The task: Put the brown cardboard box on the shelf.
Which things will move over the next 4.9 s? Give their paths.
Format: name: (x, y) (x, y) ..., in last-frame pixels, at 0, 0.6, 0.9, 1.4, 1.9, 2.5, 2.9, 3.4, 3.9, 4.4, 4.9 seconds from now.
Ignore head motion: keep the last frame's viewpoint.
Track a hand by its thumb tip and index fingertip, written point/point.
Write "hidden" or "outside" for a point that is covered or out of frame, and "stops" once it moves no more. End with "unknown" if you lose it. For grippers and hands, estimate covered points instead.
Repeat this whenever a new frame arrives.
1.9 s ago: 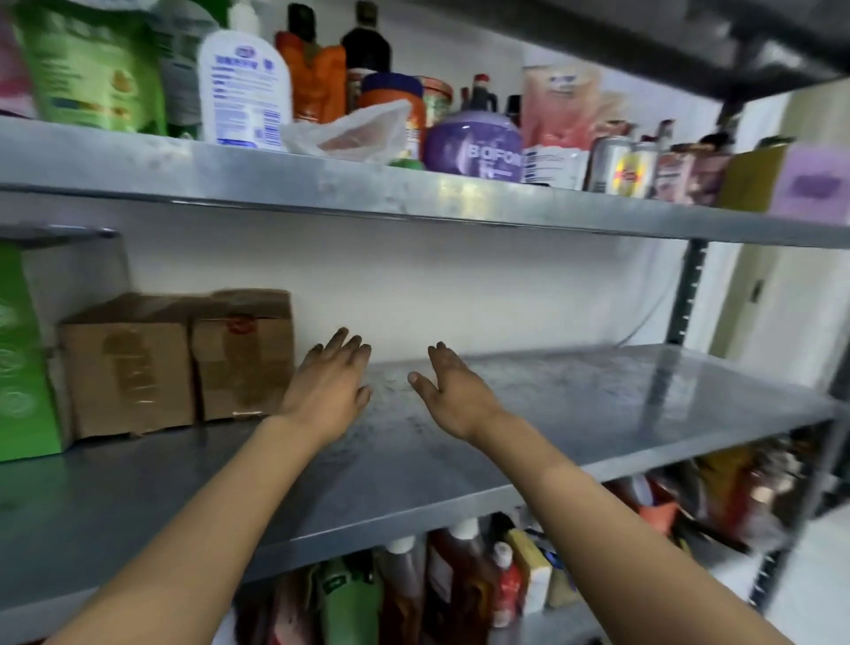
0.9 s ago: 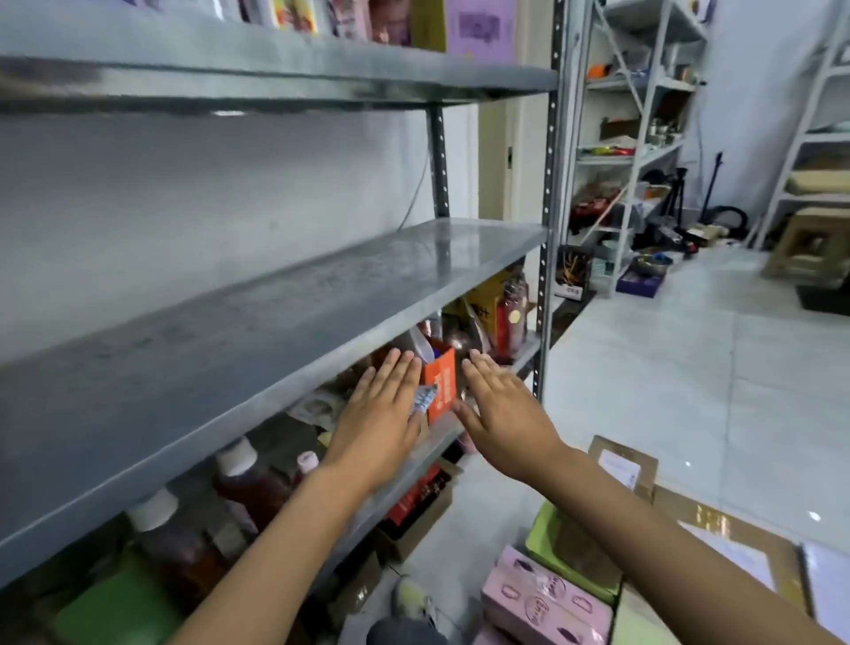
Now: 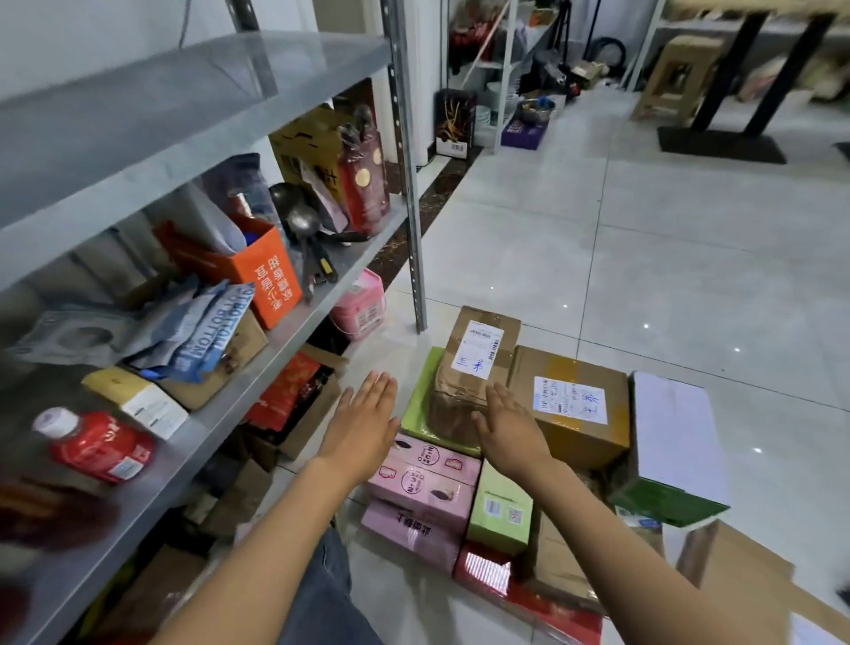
narrow brown cardboard box: (471, 370) (472, 364) (472, 363) (460, 360) (447, 300) outside hidden hidden hidden hidden hidden
left hand: (398, 411)/(392, 372) (432, 415)/(424, 382) (438, 399)/(435, 372) (440, 394)/(436, 379) (424, 327)/(410, 316) outside unknown
right hand: (476, 408)/(488, 380) (492, 404)/(501, 389) (492, 403)/(497, 398) (476, 404)/(478, 380) (467, 339)/(482, 305) (227, 108)/outside unknown

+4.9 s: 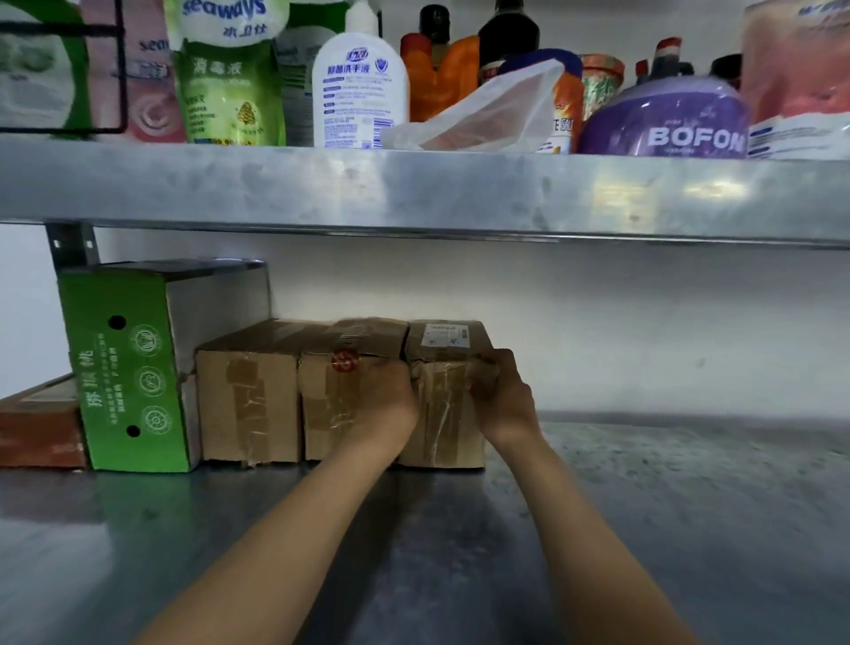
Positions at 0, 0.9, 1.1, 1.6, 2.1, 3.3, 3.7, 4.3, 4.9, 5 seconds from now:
narrow brown cardboard box: (445, 392) (449, 425) stops
left hand: (400, 378)/(403, 386) (596, 490)/(592, 434) (789, 610)/(810, 526) outside unknown
right hand: (475, 380)/(480, 358) (685, 547)/(684, 487) outside unknown

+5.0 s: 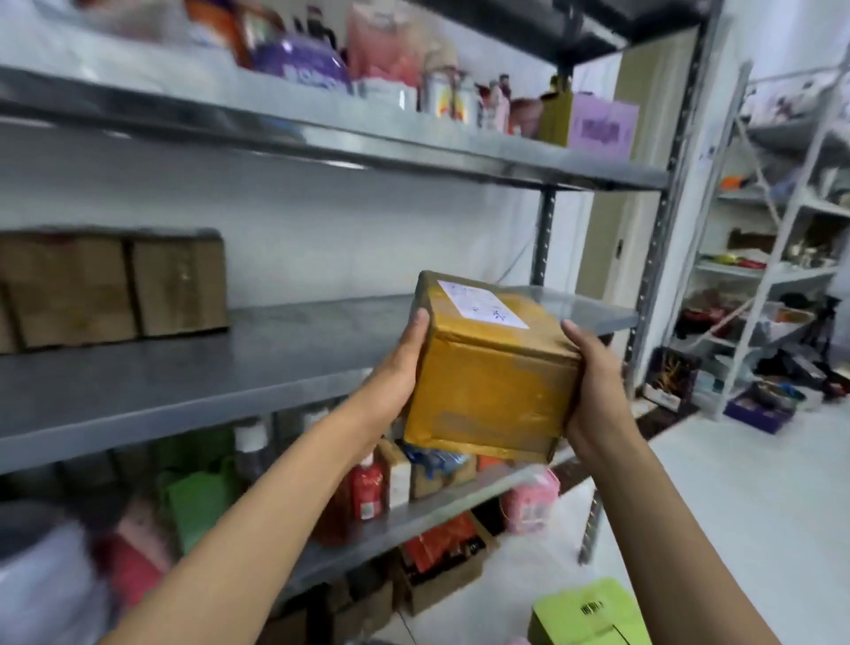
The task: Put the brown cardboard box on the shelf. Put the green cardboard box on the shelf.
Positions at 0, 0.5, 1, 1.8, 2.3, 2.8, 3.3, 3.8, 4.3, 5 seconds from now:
brown box with yellow tape: (491, 368) (201, 278) (128, 186) (100, 193) outside outside outside outside stops
left hand: (420, 310)/(449, 317) (167, 257)/(141, 221) (48, 135)/(42, 130) (24, 158)/(6, 146) outside outside outside outside (231, 304)/(233, 264) (540, 485)/(539, 446)
right hand: (559, 325)/(532, 332) (253, 228)/(273, 238) (135, 180)/(182, 156) (105, 178)/(141, 162) outside/(25, 156) outside outside (16, 227)/(16, 200) (286, 329)/(302, 291) (603, 553)/(621, 511)

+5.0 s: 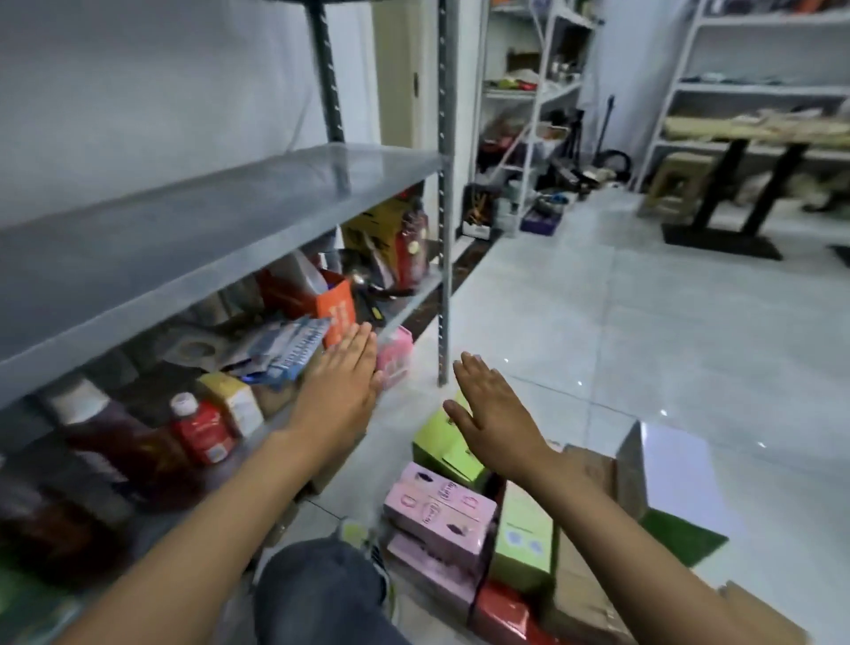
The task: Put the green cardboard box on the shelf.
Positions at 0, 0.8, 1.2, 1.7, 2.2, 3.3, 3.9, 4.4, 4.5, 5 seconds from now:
green box with white top: (671, 489) (671, 489) (665, 483) (633, 487) (595, 466) (143, 153) outside outside outside outside
left hand: (380, 364)/(371, 325) (578, 484)/(567, 453) (609, 509)/(595, 485) (603, 526)/(601, 500) (585, 463)/(564, 442) (49, 98)/outside outside unknown
right hand: (448, 397)/(457, 354) (697, 489)/(747, 492) (658, 508)/(694, 516) (637, 534)/(660, 523) (615, 465)/(623, 468) (140, 165)/(191, 115) outside outside outside outside

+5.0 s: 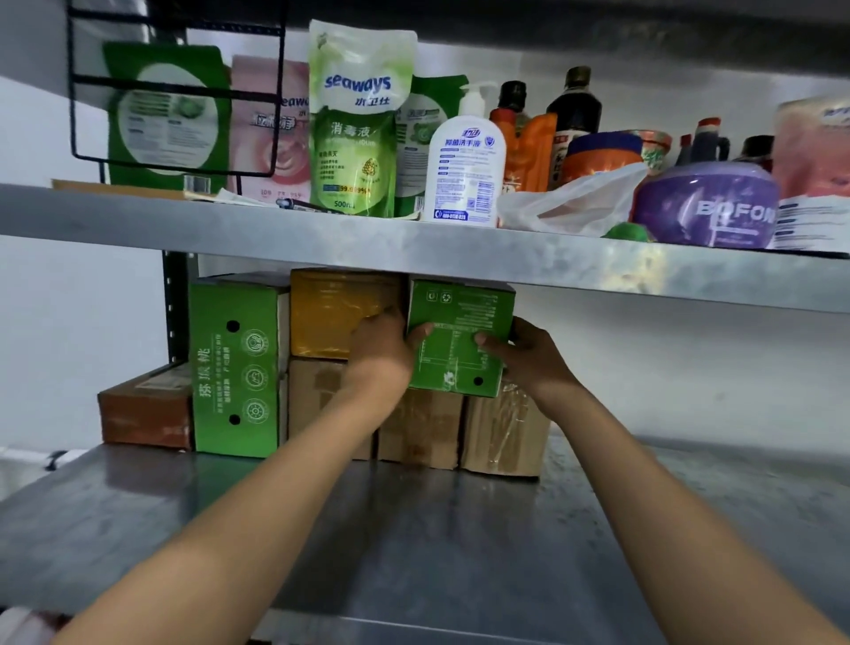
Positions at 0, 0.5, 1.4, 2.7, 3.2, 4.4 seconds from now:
green box with white top: (458, 335) (454, 328) (450, 319) hidden hidden hidden
left hand: (426, 318)/(407, 334) (415, 312)/(404, 338) (420, 334)/(416, 348) outside outside unknown
right hand: (479, 337)/(479, 320) (469, 315)/(466, 308) (480, 338)/(473, 350) unknown

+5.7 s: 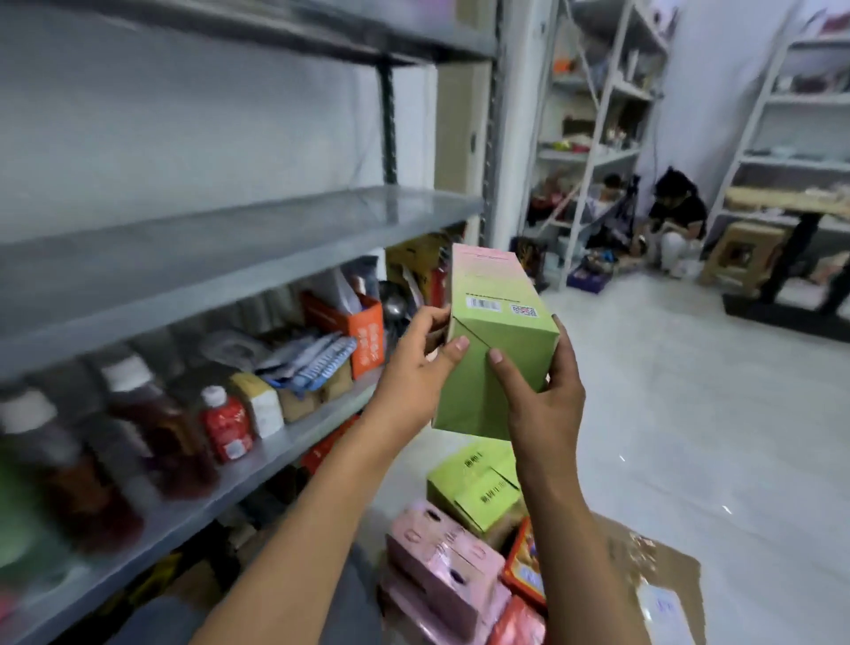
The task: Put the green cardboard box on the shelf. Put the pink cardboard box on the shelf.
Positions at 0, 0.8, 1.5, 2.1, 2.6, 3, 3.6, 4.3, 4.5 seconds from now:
long light green and pink box: (494, 339) outside outside outside outside outside outside hidden hidden
left hand: (463, 339)/(462, 321) outside outside outside outside outside (133, 246)/(120, 210) (407, 423)/(410, 390) (431, 464)/(427, 439)
right hand: (495, 352)/(538, 312) outside/(103, 136) outside outside outside outside (196, 255)/(216, 220) (464, 427)/(477, 403) (483, 482)/(499, 462)

